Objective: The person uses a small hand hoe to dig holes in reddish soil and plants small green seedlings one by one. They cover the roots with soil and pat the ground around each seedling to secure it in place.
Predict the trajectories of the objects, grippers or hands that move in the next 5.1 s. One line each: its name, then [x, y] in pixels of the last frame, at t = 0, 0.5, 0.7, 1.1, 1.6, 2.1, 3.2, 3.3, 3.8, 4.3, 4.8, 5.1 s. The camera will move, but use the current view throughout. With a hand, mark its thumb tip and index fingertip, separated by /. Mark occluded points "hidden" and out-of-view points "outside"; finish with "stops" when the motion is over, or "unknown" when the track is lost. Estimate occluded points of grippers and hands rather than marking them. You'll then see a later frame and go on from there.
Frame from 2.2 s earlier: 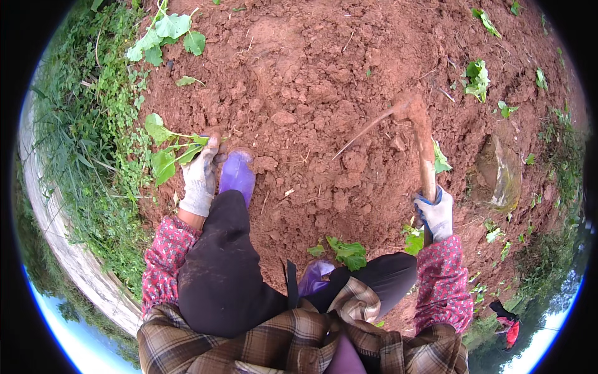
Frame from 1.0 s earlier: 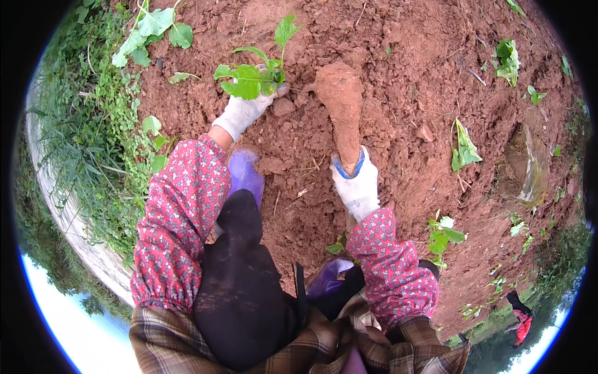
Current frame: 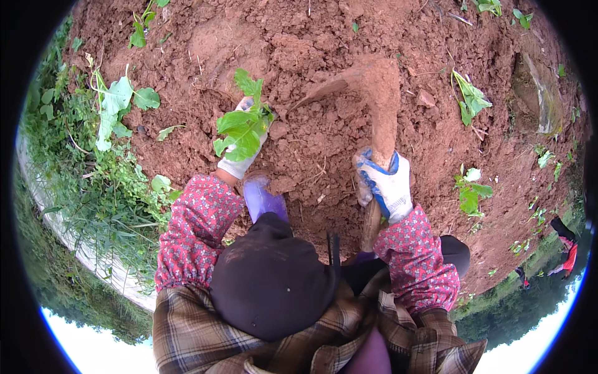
small hand hoe with wooden handle: [384, 117] [311, 114] [316, 105] [311, 115] [422, 133] [404, 122] [443, 138] [494, 139] [486, 104] [480, 112] [450, 90] [459, 97]
small bright green seedling: [246, 122] [243, 133] [249, 124] [252, 118] [258, 130] stops
green seedling with jagged leaves and thin root: [470, 97] [470, 97] [470, 97] [470, 97] [470, 97] [470, 97] [258, 17] [269, 21] [257, 5] [296, 12] [298, 24] [303, 22]
left hand: [265, 118]/[258, 98] [257, 115]/[261, 104] [255, 112]/[260, 101] [276, 117]/[268, 102] [311, 172]/[304, 140] [444, 80]/[457, 68] [283, 40]/[288, 17] [287, 50]/[292, 23] [321, 44]/[308, 24] [354, 30]/[342, 19] [333, 49]/[332, 37] [332, 53]/[332, 33]
right hand: [356, 158]/[362, 163] [322, 164]/[333, 140] [339, 166]/[344, 134] [327, 161]/[339, 144] [411, 171]/[428, 152] [389, 174]/[410, 151] [429, 172]/[434, 151] [476, 186]/[475, 150] [438, 162]/[437, 161] [426, 143]/[429, 143] [415, 134]/[419, 134] [419, 144]/[420, 145]

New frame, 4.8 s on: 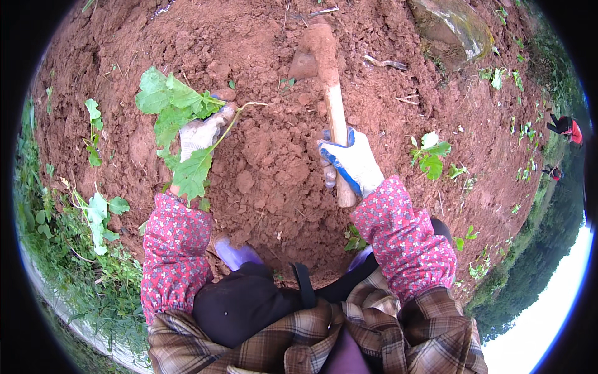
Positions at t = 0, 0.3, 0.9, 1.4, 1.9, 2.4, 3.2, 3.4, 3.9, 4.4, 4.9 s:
small hand hoe with wooden handle: [332, 86] [345, 87] [326, 85] [333, 112] [410, 97] [422, 119] [356, 78] [324, 99] [427, 110] [416, 112] [476, 82]
green seedling with jagged leaves and thin root: [184, 112] [186, 110] [198, 99] [258, 69] [277, 74] [274, 76] [274, 67] [286, 68] [304, 53] stops
left hand: [224, 113]/[221, 103] [224, 117]/[219, 100] [231, 109]/[236, 99] [273, 78]/[263, 77] [261, 80]/[265, 70] [278, 88]/[276, 77] [284, 82]/[278, 77] [276, 82]/[274, 75] [274, 224]/[275, 211] [352, 259]/[350, 241] [406, 169]/[399, 156]
right hand: [320, 143]/[327, 140] [329, 149]/[334, 149] [319, 154]/[332, 151] [310, 149]/[316, 149] [368, 129]/[373, 132] [393, 129]/[383, 129] [336, 121]/[354, 104] [334, 141]/[334, 117] [421, 141]/[423, 123] [404, 140]/[400, 133] [467, 122]/[470, 102]

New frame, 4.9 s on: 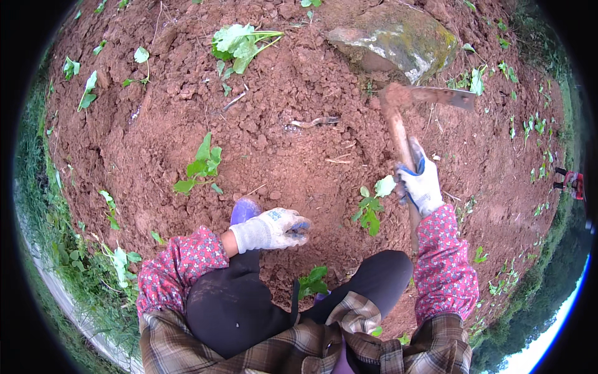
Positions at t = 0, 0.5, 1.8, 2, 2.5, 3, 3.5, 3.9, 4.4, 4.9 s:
small hand hoe with wooden handle: [396, 123] [410, 52] [246, 76] [246, 76] [289, 118] [349, 10] [351, 71] [364, 56] [350, 83] [329, 80]
large broad-leafed seedling: [240, 45] [238, 43] [221, 50] [209, 85] [186, 85] [184, 101] [172, 101] [173, 101] [156, 100] [154, 104]
left hand: [305, 243]/[307, 227] [274, 48]/[276, 27] [247, 112]/[260, 101] [243, 90]/[254, 85] [228, 86]/[232, 85] [223, 103]/[227, 103] [215, 100]/[218, 102] [216, 101]/[218, 102] [205, 96]/[204, 96] [202, 97]/[201, 99]
right hand: [399, 171]/[409, 142] [399, 85]/[408, 88] [273, 63]/[269, 63] [268, 92]/[267, 92] [306, 151]/[316, 138] [360, 11]/[358, 13] [330, 104]/[334, 104] [351, 100]/[353, 100] [349, 130]/[351, 133] [328, 127]/[331, 127]

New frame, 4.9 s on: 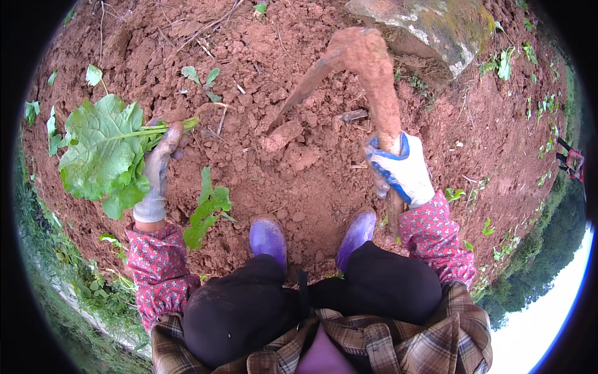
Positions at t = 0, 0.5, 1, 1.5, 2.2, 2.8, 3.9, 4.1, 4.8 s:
small hand hoe with wooden handle: [384, 101] [378, 82] [346, 59] [354, 73] [352, 81] [377, 74] [337, 84] [368, 70] [361, 160]
large broad-leafed seedling: [115, 151] [120, 155] [127, 141] [147, 111] [196, 54] [267, 59] [265, 58] [264, 54] [278, 47]
left hand: [174, 126]/[174, 123] [184, 132]/[183, 128] [203, 126]/[204, 116] [221, 113]/[218, 94] [254, 60]/[252, 57] [279, 80]/[276, 72] [273, 90]/[272, 80] [268, 95]/[268, 85] [138, 90]/[130, 72]
right hand: [369, 154]/[371, 148] [365, 138]/[369, 132] [345, 110]/[354, 110] [345, 121]/[346, 115] [338, 134]/[344, 134] [349, 123]/[354, 125] [333, 139]/[342, 109] [358, 137]/[368, 104] [367, 213]/[374, 186]

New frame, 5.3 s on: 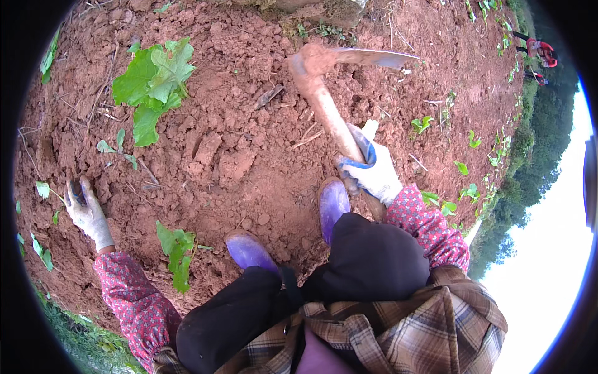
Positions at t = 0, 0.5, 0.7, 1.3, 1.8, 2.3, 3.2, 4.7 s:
small hand hoe with wooden handle: [322, 103] [279, 121] [290, 112] [208, 10] [189, 29] [190, 25] [194, 28] [33, 199]
slender seedling with pale round leaf: [48, 198] [48, 198] [48, 198] [48, 198] [48, 198] [48, 198] [48, 198] [61, 237]
left hand: [83, 180]/[70, 180] [89, 163]/[79, 154] [93, 165]/[84, 153] [103, 158]/[86, 148] [100, 158]/[86, 151] [166, 291]/[162, 294] [137, 285]/[131, 278] [67, 258]/[65, 227]
right hand: [341, 162]/[348, 126] [293, 172]/[301, 153] [311, 159]/[320, 148] [298, 60]/[306, 37] [250, 14]/outside [244, 12]/outside [252, 15]/outside [64, 242]/[57, 225]

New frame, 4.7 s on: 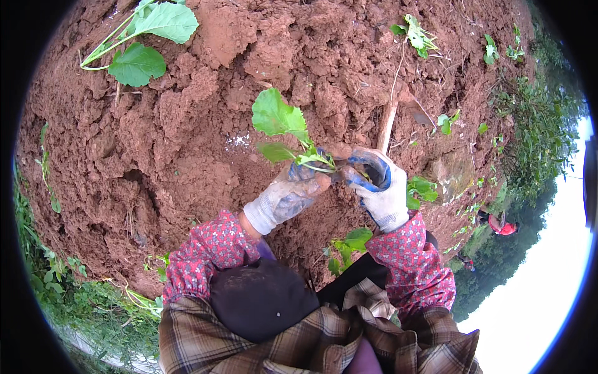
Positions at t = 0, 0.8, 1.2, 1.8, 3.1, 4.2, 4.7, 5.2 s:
small hand hoe with wooden handle: [390, 114] [385, 109] [483, 129] [325, 132] [364, 166] [374, 154] [350, 85] [433, 123]
slender seedling with pale round leaf: [292, 136] [195, 192] [203, 192] [157, 219] [145, 210] [152, 204] [155, 201] [162, 184]
left hand: [316, 183]/[327, 151] [227, 184]/[225, 171] [238, 181]/[234, 170] [180, 200]/[166, 190] [167, 187]/[155, 175] [176, 183]/[165, 176] [178, 177]/[168, 165] [202, 163]/[186, 158]
right hand: [346, 176]/[352, 154] [367, 129]/[385, 114] [463, 153]/[463, 130] [298, 158]/[305, 148] [347, 199]/[350, 191] [354, 188]/[360, 179] [315, 136]/[321, 125] [361, 149]/[367, 141]

